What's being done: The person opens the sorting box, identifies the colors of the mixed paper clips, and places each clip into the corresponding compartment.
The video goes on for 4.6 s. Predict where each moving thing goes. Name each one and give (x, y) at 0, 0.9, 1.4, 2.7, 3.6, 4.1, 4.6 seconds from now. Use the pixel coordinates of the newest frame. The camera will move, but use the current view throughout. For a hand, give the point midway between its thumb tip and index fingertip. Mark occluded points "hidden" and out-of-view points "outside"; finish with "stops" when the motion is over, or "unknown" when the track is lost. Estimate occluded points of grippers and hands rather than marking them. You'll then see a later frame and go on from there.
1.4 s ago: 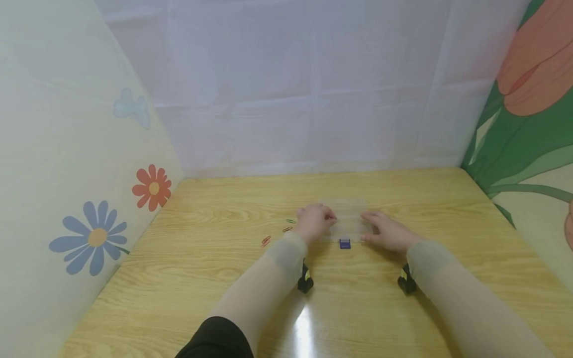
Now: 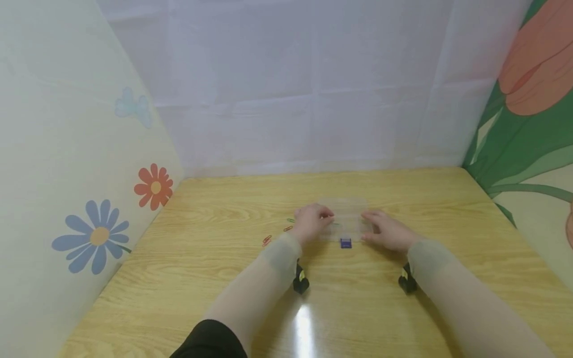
left hand: (324, 217) (302, 215) (287, 219) (254, 233) (256, 246) stops

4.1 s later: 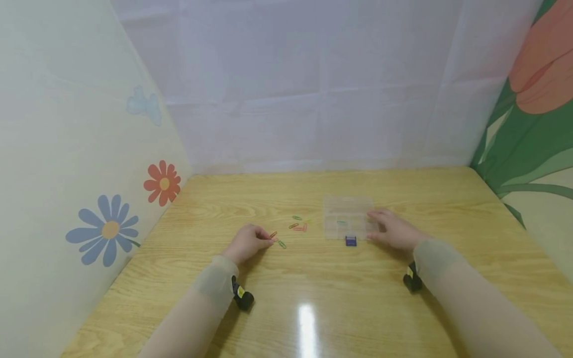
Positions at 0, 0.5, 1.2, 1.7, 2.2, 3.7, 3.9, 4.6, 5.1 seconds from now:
pink paper clip: (273, 241) (273, 239) (284, 227) (306, 220) (321, 214) (330, 218) stops
left hand: (262, 243) (261, 240) (275, 227) (296, 220) (310, 217) (319, 219) (319, 219) (315, 218) (300, 219)

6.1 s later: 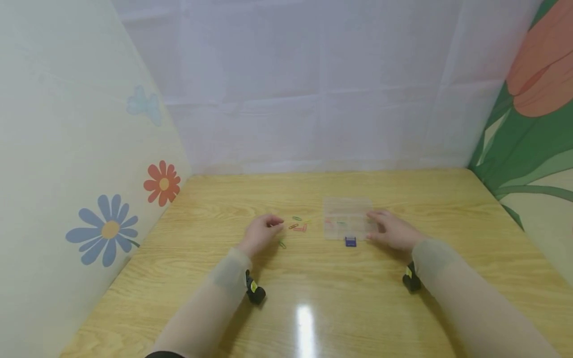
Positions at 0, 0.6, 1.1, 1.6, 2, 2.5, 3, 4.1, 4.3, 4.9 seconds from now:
dark red paper clip: (273, 235) (273, 235) (273, 235) (274, 235) (274, 235) (277, 230) (292, 222) (337, 220) (345, 221) (355, 224)
left hand: (274, 224) (263, 229) (263, 234) (262, 236) (262, 236) (265, 231) (280, 223) (326, 221) (332, 222) (344, 225)

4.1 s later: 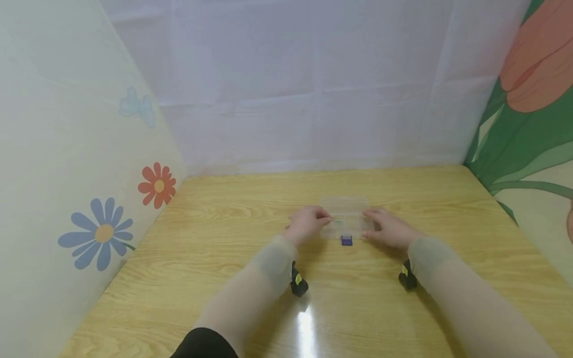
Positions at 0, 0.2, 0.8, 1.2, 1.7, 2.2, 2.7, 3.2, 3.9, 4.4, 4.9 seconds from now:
dark red paper clip: (333, 219) (340, 220) (351, 223) (353, 226) stops
left hand: (322, 220) (328, 221) (340, 224) (343, 226) (343, 227) (340, 225) (320, 221) (298, 222) (277, 227) (270, 239) (270, 244)

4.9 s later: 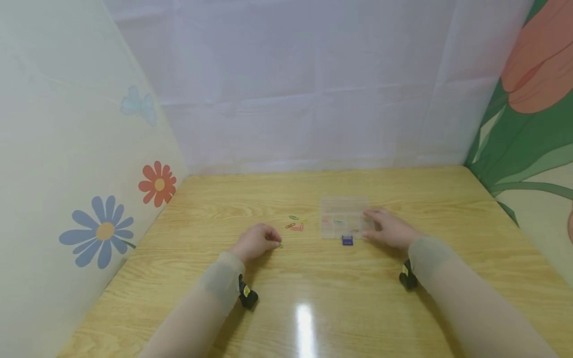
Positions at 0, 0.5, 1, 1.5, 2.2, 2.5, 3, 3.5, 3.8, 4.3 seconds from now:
green paper clip: (279, 244) (281, 244) (282, 242) (285, 241) (291, 239) (297, 235) (304, 230) (314, 224) (321, 220) (333, 217)
left hand: (270, 243) (269, 244) (272, 242) (275, 241) (281, 239) (285, 236) (294, 231) (303, 224) (309, 221) (321, 217)

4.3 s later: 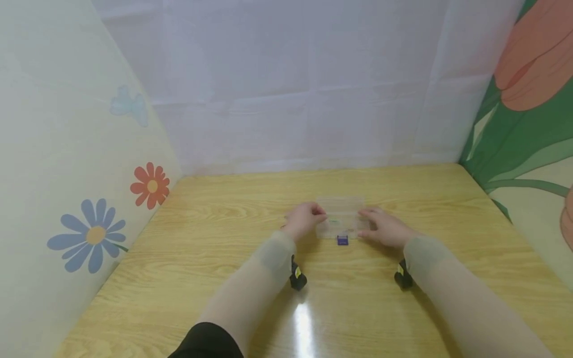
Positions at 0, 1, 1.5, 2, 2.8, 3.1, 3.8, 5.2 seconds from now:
green paper clip: (328, 217) (335, 219) (335, 222) stops
left hand: (316, 217) (324, 218) (324, 218) (321, 218) (298, 219) (289, 221) (277, 224) (274, 228)

